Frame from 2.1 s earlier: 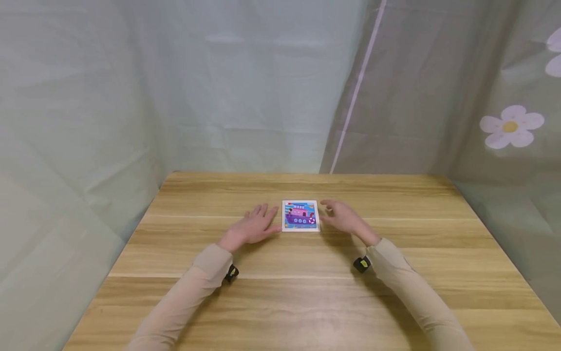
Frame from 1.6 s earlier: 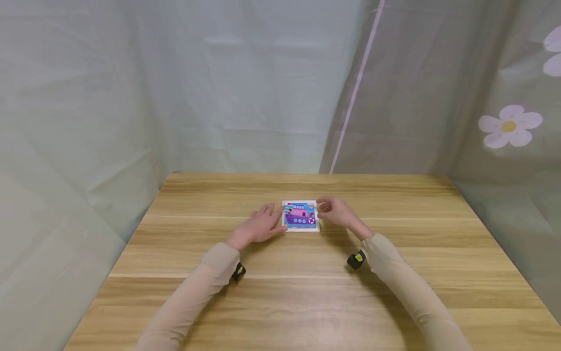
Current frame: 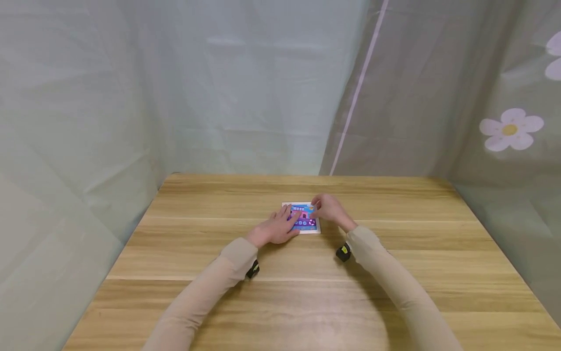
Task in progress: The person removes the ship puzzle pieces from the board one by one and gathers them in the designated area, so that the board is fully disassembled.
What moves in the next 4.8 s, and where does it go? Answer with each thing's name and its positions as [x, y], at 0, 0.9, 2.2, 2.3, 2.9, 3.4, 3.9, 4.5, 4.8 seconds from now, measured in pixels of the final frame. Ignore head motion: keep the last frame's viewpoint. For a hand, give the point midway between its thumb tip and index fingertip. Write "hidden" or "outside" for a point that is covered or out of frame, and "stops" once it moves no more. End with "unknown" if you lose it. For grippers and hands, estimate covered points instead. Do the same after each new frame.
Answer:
light blue corner puzzle piece: [310, 209] [309, 209] [309, 207] [309, 207] [310, 207] [313, 204] [319, 205] [324, 205] [326, 206]
right hand: [301, 211] [301, 212] [300, 211] [301, 211] [303, 206] [304, 202] [311, 201] [316, 201] [317, 201]

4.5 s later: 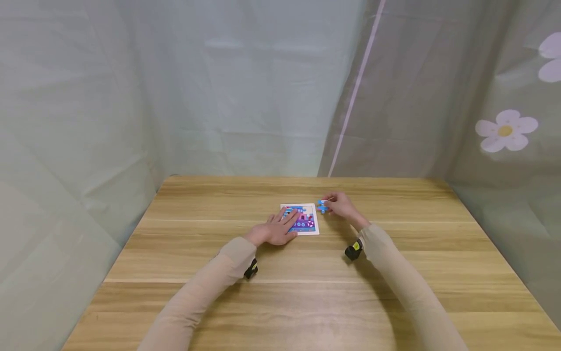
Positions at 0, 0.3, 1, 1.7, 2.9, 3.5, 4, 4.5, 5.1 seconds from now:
right hand: [314, 202] [316, 202] [316, 203] [316, 205] [316, 206] [316, 204] [311, 202] [305, 204] [299, 210]

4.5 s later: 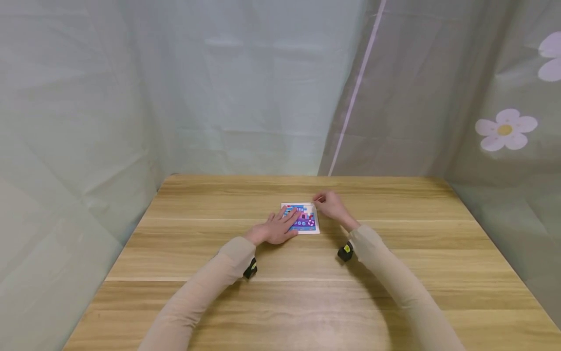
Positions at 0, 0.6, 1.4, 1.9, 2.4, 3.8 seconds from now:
right hand: [305, 203] [299, 208] [297, 211] [297, 212] [297, 212] [294, 208]

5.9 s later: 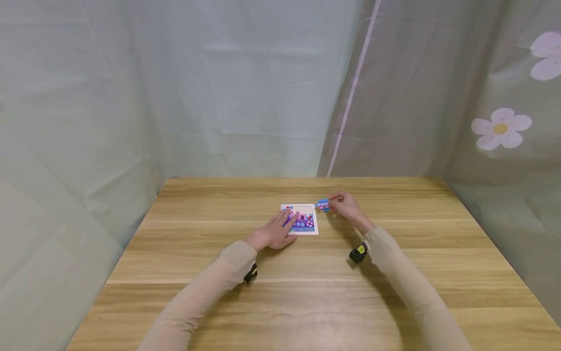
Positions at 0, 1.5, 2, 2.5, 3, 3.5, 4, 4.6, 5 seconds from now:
blue puzzle piece with ship windows: [323, 205] [339, 203] stops
right hand: [320, 202] [336, 202] [335, 205] [336, 205] [335, 205] [336, 205] [331, 201] [325, 201] [320, 202]

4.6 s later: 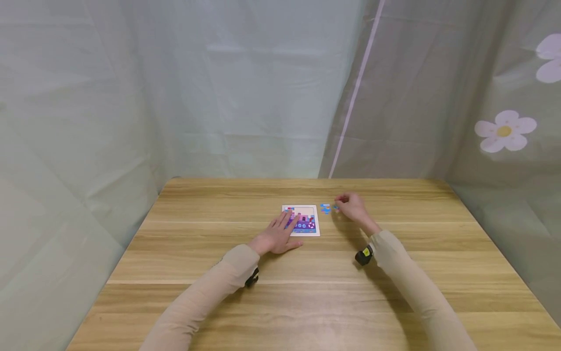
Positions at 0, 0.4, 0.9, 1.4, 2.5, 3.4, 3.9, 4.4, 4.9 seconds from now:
right hand: [327, 202] [322, 203] [316, 204] [308, 206] [293, 214] [293, 217] [291, 216] [287, 213] [285, 211]

